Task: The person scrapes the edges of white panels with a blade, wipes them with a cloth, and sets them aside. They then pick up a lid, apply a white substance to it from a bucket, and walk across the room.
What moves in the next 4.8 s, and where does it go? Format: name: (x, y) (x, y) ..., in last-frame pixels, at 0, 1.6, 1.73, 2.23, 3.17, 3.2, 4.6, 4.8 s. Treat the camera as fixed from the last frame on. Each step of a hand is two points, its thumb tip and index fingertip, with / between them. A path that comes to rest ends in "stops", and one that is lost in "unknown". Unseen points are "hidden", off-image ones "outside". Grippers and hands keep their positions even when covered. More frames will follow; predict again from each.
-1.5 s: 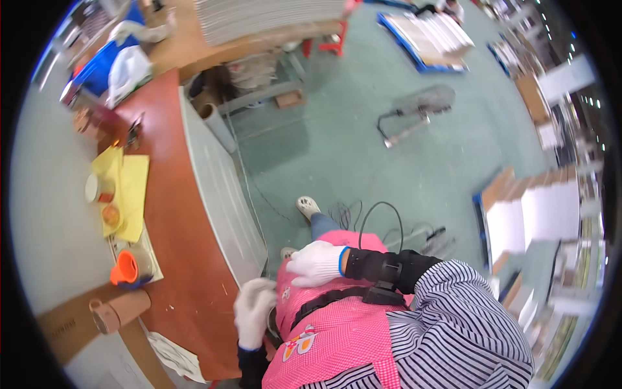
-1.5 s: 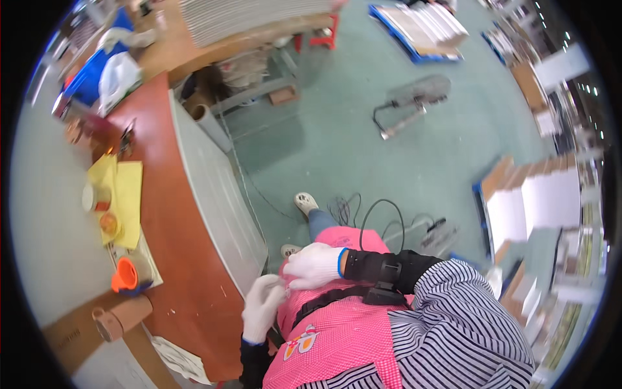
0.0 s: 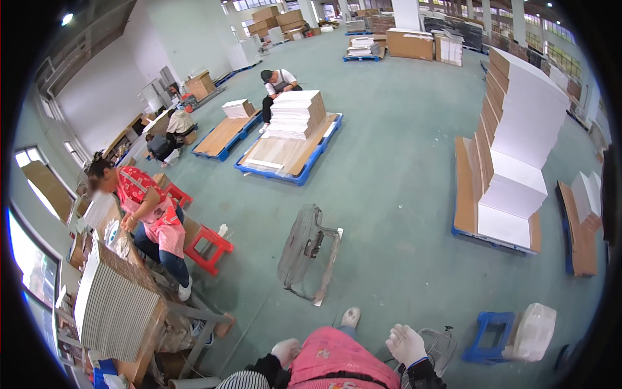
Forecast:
left hand: (292, 342)/(294, 344) (537, 238)/(531, 238) (561, 253)/(558, 247) (576, 319)/(574, 316) unknown
right hand: (409, 327)/(398, 326) (570, 303)/(564, 296) (566, 326)/(558, 322) (544, 351)/(548, 348) unknown

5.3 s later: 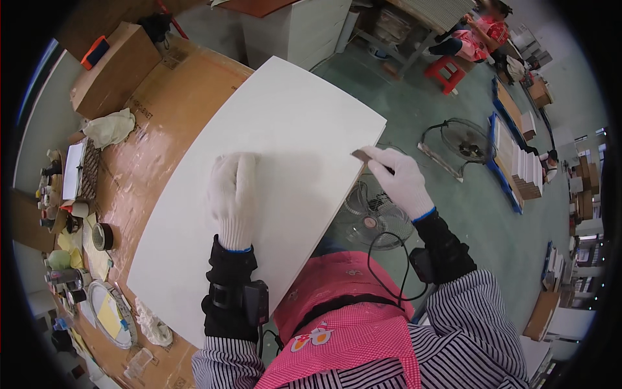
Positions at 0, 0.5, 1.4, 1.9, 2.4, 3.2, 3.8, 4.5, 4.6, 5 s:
small metal scraper blade: (367, 159) (374, 155) (373, 143) (372, 137) (393, 116) (394, 118) (378, 111) (295, 151) (337, 82) (355, 83)
left hand: (248, 161)/(256, 160) (252, 160)/(261, 161) (249, 160)/(256, 163) (242, 160)/(253, 161) (234, 160)/(247, 156) (232, 161)/(249, 161) (225, 162)/(245, 162) (242, 163)/(255, 165) (246, 161)/(258, 165) (250, 161)/(256, 163)
right hand: (374, 163)/(367, 150) (383, 161)/(376, 146) (379, 152)/(370, 142) (380, 143)/(371, 134) (399, 126)/(400, 124) (398, 125)/(391, 116) (383, 119)/(375, 108) (313, 141)/(301, 132) (344, 87)/(336, 81) (357, 89)/(350, 82)

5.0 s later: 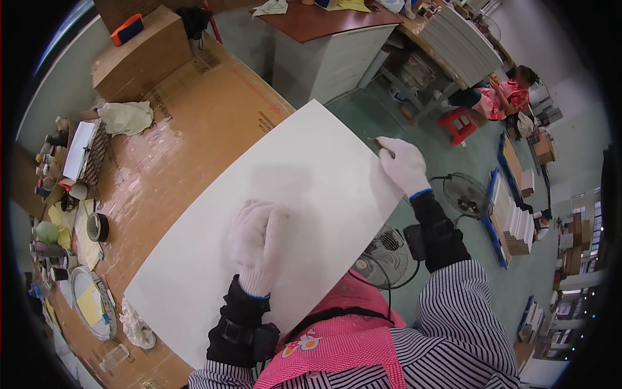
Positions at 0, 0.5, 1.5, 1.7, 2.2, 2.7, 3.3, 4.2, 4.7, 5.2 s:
small metal scraper blade: (383, 148) (359, 134) hidden hidden hidden (253, 214) (223, 360) (377, 201) (382, 153) (366, 201)
white rectangular panel: (275, 231) (275, 231) (275, 231) (275, 231) (275, 231) (241, 264) (206, 311) (252, 263) (258, 255) (246, 294)
left hand: (277, 216)/(281, 218) (265, 214)/(281, 221) (211, 224)/(216, 196) (205, 258)/(203, 229) (200, 334)/(176, 319) (193, 335)/(173, 319) (159, 334)/(170, 315) (159, 335)/(163, 321) (150, 327)/(152, 313) (116, 312)/(126, 310)
right hand: (382, 153)/(376, 143) (361, 131)/(356, 124) (287, 135)/(290, 124) (239, 171)/(243, 159) (139, 300)/(139, 294) (247, 212)/(252, 197) (236, 361)/(213, 356) (380, 206)/(376, 191) (384, 154)/(388, 156) (360, 200)/(354, 205)

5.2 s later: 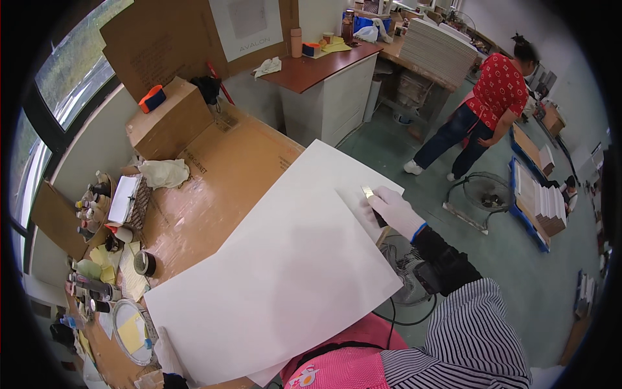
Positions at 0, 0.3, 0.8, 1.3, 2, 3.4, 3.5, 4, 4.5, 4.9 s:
small metal scraper blade: (373, 203) (354, 198) (376, 89) (408, 124) (437, 161) hidden hidden (288, 219) (338, 166) (351, 197)
white rectangular panel: (283, 292) (273, 298) (207, 230) (225, 262) (265, 296) (288, 298) stops
left hand: (163, 329)/(172, 331) (167, 350)/(175, 352) (99, 356)/(102, 343) (126, 366)/(133, 356) (159, 373)/(161, 358) (192, 288)/(210, 273) (193, 288)/(211, 274) (203, 270)/(231, 269) (229, 264)/(248, 268) (226, 266)/(247, 269)
right hand: (368, 203)/(365, 210) (350, 190)/(346, 197) (368, 86)/(368, 88) (384, 91)/(372, 92) (440, 148)/(429, 148) (258, 248)/(257, 240) (238, 276)/(236, 268) (290, 219)/(284, 213) (344, 164)/(335, 161) (360, 195)/(348, 195)

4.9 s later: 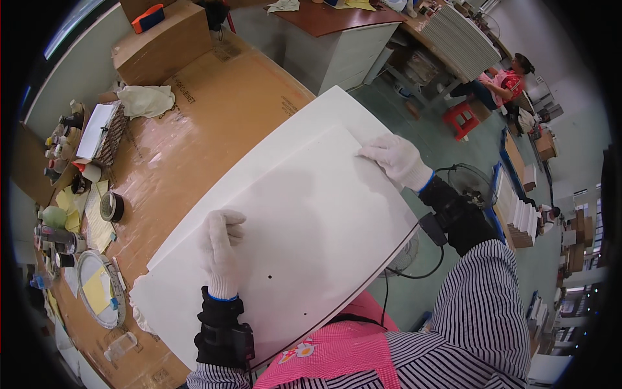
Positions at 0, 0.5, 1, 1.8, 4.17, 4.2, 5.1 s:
small metal scraper blade: (365, 156) (429, 213) (406, 238) (385, 232) (267, 145) (249, 160) (163, 275)
white rectangular panel: (274, 260) (274, 260) (274, 260) (274, 260) (256, 273) (257, 270) (273, 256)
left hand: (216, 217)/(239, 222) (214, 213)/(236, 219) (212, 210)/(235, 218) (219, 212)/(236, 218) (217, 346)/(203, 332) (217, 346)/(204, 334) (216, 340)/(207, 325)
right hand: (376, 157)/(364, 154) (431, 216)/(427, 209) (408, 243)/(406, 235) (388, 233)/(385, 223) (265, 147)/(265, 140) (246, 162)/(245, 154) (162, 277)/(156, 268)

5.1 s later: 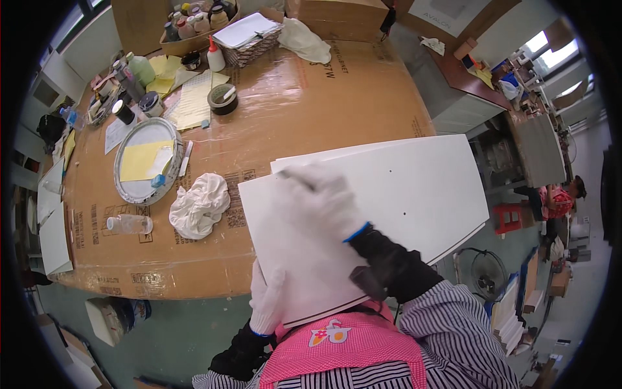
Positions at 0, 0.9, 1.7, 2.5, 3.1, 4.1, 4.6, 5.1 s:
small metal scraper blade: (295, 178) (272, 186) (268, 198) (377, 164) (425, 150) (281, 247) (293, 323) (431, 237)
white rectangular panel: (366, 228) (373, 229) (370, 229) (379, 218) (364, 228) (355, 233) (350, 237) (408, 219)
left hand: (280, 270)/(271, 253) (289, 268)/(280, 249) (294, 270)/(282, 252) (281, 273)/(267, 253) (289, 269)/(269, 246) (223, 252)/(256, 247) (248, 256)/(267, 245) (267, 256)/(267, 244)
right hand: (295, 179)/(289, 168) (271, 188)/(272, 175) (267, 201)/(262, 188) (457, 137)/(457, 135) (425, 147)/(425, 141) (292, 252)/(278, 243) (309, 325)/(296, 320) (430, 242)/(433, 231)

